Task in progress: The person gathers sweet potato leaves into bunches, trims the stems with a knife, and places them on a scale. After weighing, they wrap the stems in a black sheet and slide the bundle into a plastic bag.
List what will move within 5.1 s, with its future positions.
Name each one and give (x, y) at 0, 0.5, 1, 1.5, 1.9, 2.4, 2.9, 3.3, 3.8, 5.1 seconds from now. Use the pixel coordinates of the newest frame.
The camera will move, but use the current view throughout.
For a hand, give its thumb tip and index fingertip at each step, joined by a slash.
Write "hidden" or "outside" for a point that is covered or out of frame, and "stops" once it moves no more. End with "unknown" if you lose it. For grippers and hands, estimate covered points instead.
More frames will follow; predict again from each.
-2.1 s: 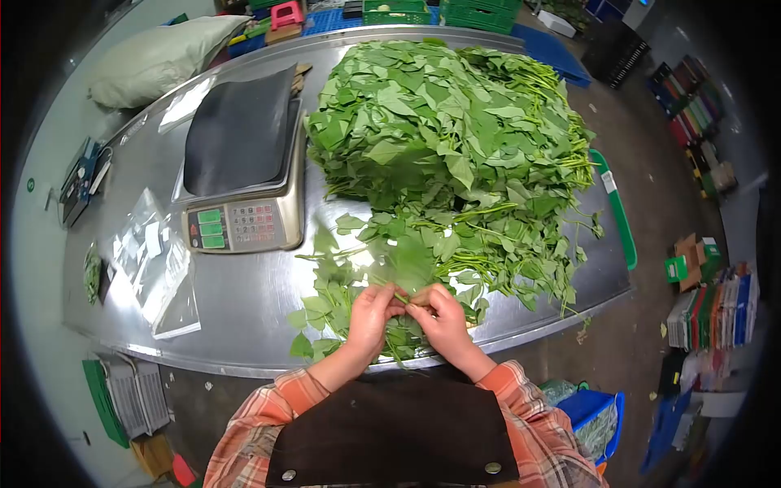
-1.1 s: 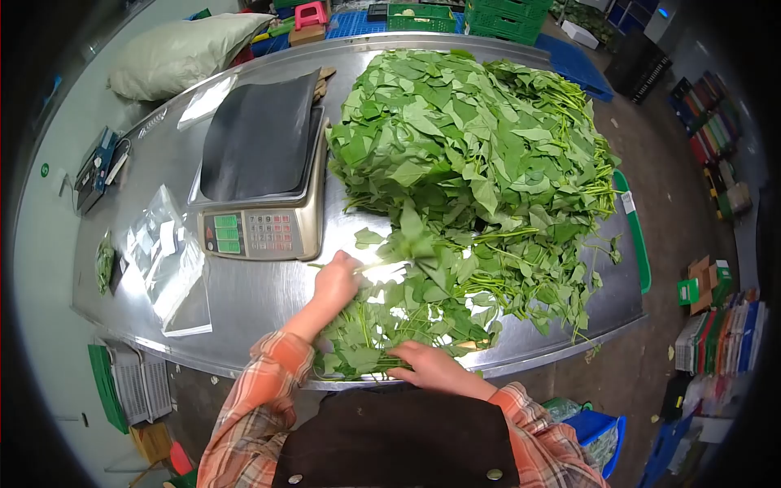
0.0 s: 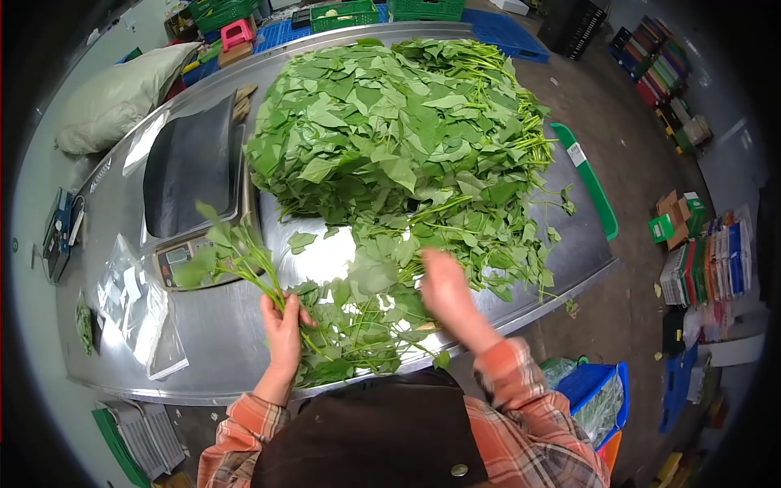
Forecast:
small bunch of sweet potato leaves: (244, 266) (230, 279) (283, 276) (297, 265) (283, 275) (309, 308) (310, 281) (299, 286) (327, 281) (322, 288)
left hand: (293, 296)/(290, 299) (277, 320)/(292, 323) (318, 289)/(328, 295) (332, 294)/(336, 293) (306, 282)/(317, 293) (320, 330)/(330, 334) (347, 303)/(348, 301) (332, 292)/(339, 293) (325, 291)/(333, 293) (353, 308)/(346, 307)
right hand: (423, 281)/(422, 261) (407, 277)/(409, 269) (367, 306)/(367, 300) (342, 315)/(337, 309) (358, 311)/(353, 311) (439, 236)/(443, 232) (361, 328)/(363, 323) (362, 341)/(363, 332) (367, 340)/(368, 334) (368, 327)/(371, 327)

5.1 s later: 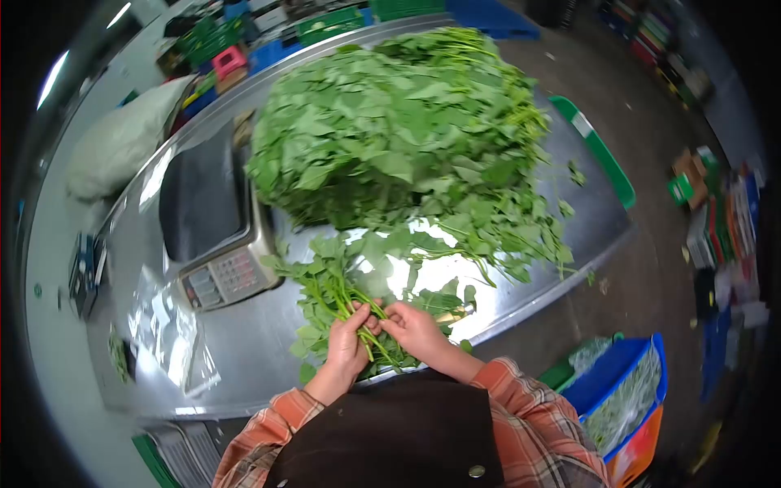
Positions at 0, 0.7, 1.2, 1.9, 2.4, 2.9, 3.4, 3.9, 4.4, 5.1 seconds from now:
small bunch of sweet potato leaves: (334, 290) (301, 282) (274, 292) (325, 286) (303, 291) (285, 293) (251, 293) (266, 294) (139, 266) (196, 155)
left hand: (366, 306)/(360, 306) (333, 308)/(340, 303) (292, 296)/(296, 292) (378, 301)/(379, 299) (339, 299)/(344, 298) (320, 317)/(328, 314) (281, 344)/(296, 337) (319, 321)/(328, 317) (186, 266)/(191, 264) (203, 222)/(190, 207)
right hand: (383, 323)/(387, 323) (384, 319)/(389, 327) (423, 306)/(426, 298) (404, 320)/(410, 315) (432, 287)/(426, 294) (401, 279)/(394, 289) (341, 286)/(334, 269) (331, 315)/(333, 309) (381, 332)/(373, 309) (450, 65)/(451, 18)

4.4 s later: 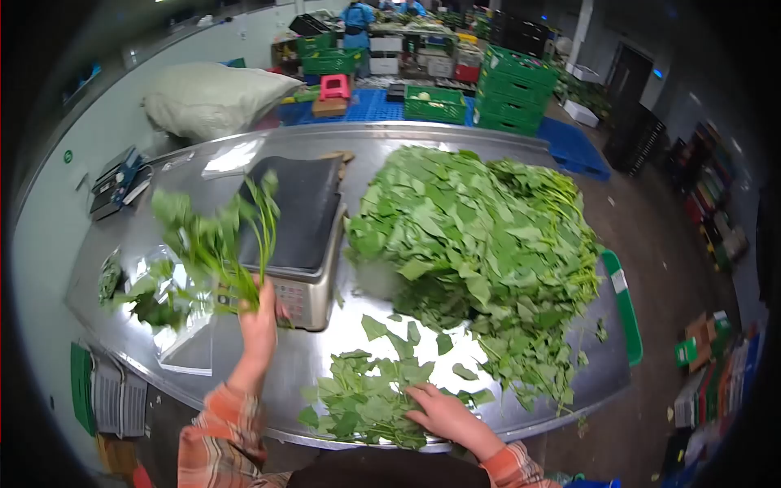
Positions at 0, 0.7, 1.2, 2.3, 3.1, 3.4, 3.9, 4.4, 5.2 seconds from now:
small bunch of sweet potato leaves: (220, 254) (296, 191) (289, 208) stops
large bundle of sweet potato leaves: (525, 183) (525, 183) (527, 178) (545, 187) (536, 168) (528, 172) (382, 258) (328, 405) (343, 413)
left hand: (267, 282)/(270, 281) (284, 242)/(279, 221) (295, 294)/(292, 288) (547, 167)/(532, 138) (544, 173)/(543, 156) (535, 190)/(535, 159) (408, 282)/(405, 238) (328, 403)/(365, 395) (335, 424)/(363, 417)
right hand: (409, 412)/(408, 391) (548, 214)/(564, 171) (529, 189)/(531, 177) (582, 212)/(583, 211) (588, 193)/(584, 188) (553, 188)/(554, 167) (467, 326)/(447, 274) (462, 424)/(465, 414) (416, 410)/(425, 400)

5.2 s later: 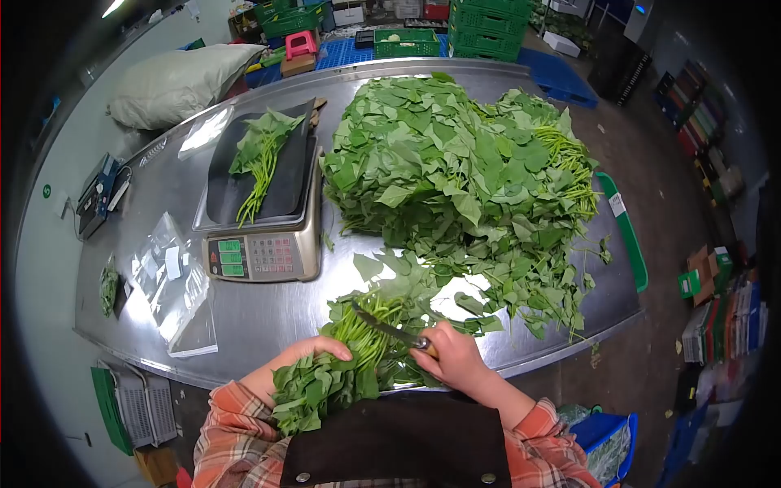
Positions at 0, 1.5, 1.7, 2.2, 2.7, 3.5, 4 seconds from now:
large bundle of sweet potato leaves: (342, 360) (335, 291) (379, 291) (355, 291) stops
wooden-handled knife: (414, 340) (417, 367) (413, 365) stops
small bunch of sweet potato leaves: hidden hidden hidden hidden (374, 299) (371, 311) (328, 329)
left hand: (335, 373)/(365, 362) (364, 314)/(390, 295) (360, 322)/(393, 304) (380, 324)/(389, 323) (382, 316)/(389, 312) (356, 327)/(367, 325) (340, 333)/(351, 338)
right hand: (418, 347)/(426, 334) (420, 376)/(427, 362) (427, 371)/(431, 362) (418, 314)/(422, 310) (398, 322)/(402, 320) (369, 349)/(374, 355) (453, 304)/(450, 306)

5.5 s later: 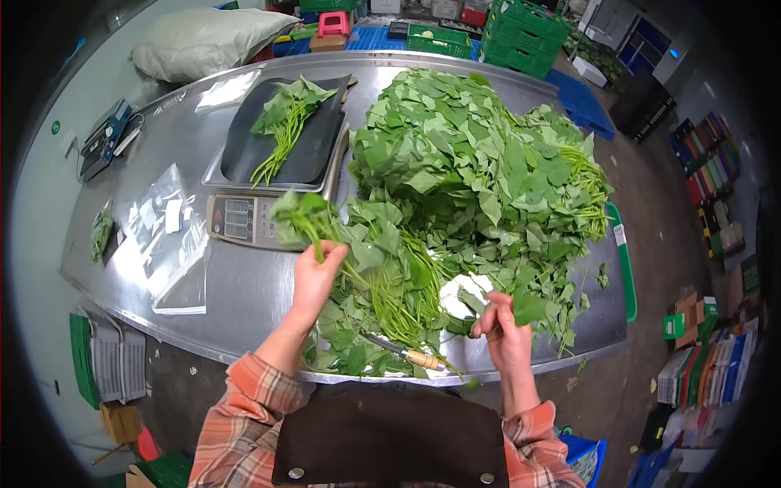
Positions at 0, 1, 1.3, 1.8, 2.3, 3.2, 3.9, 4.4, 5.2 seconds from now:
small bunch of sweet potato leaves: (310, 228) (328, 328) (325, 316) (319, 297) (352, 260) (302, 299) (292, 306) (304, 282) (305, 277)
left hand: (343, 250)/(339, 254) (332, 355)/(346, 344) (362, 326)/(367, 331) (355, 295)/(368, 295) (365, 289)/(372, 298) (327, 299)/(339, 298) (326, 313)/(330, 312) (329, 299)/(336, 303) (318, 301)/(334, 301)
right hand: (503, 306)/(490, 295) (390, 339)/(402, 331) (393, 351)/(398, 345) (448, 325)/(457, 325) (434, 323)/(430, 318) (383, 310)/(389, 305) (407, 286)/(405, 292) (351, 326)/(352, 324) (363, 316)/(354, 315)

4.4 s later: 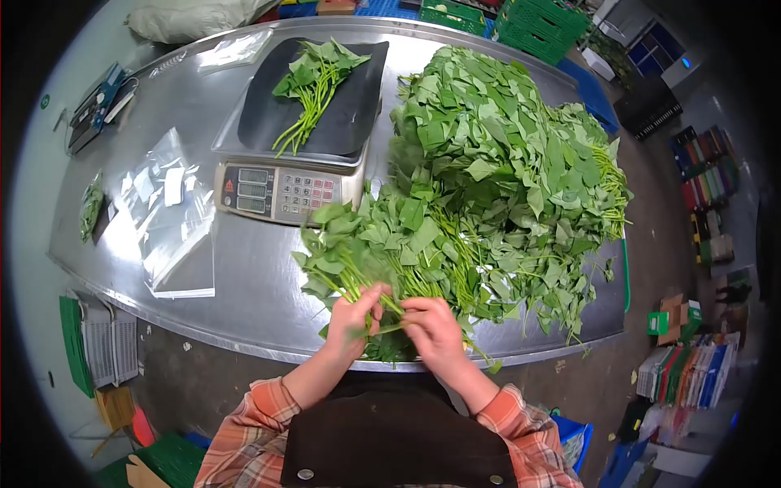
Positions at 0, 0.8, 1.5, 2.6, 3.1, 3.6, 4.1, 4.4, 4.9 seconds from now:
small bunch of sweet potato leaves: (351, 271) (348, 263) (320, 260) (296, 255) (342, 284) (347, 276) (307, 273) (332, 276) (309, 275)
left hand: (379, 289)/(383, 292) (369, 292)/(382, 290) (348, 281)/(360, 283) (314, 287)/(333, 282) (378, 294)/(382, 292) (384, 302)/(393, 307) (335, 281)/(340, 281) (365, 295)/(370, 286) (347, 297)/(360, 292)
right hand: (408, 319)/(410, 317) (412, 305)/(401, 304) (465, 292)/(456, 294) (472, 317)/(467, 318) (405, 341)/(409, 335) (503, 305)/(477, 301) (470, 329)/(461, 321) (433, 309)/(443, 305) (447, 284)/(446, 281)

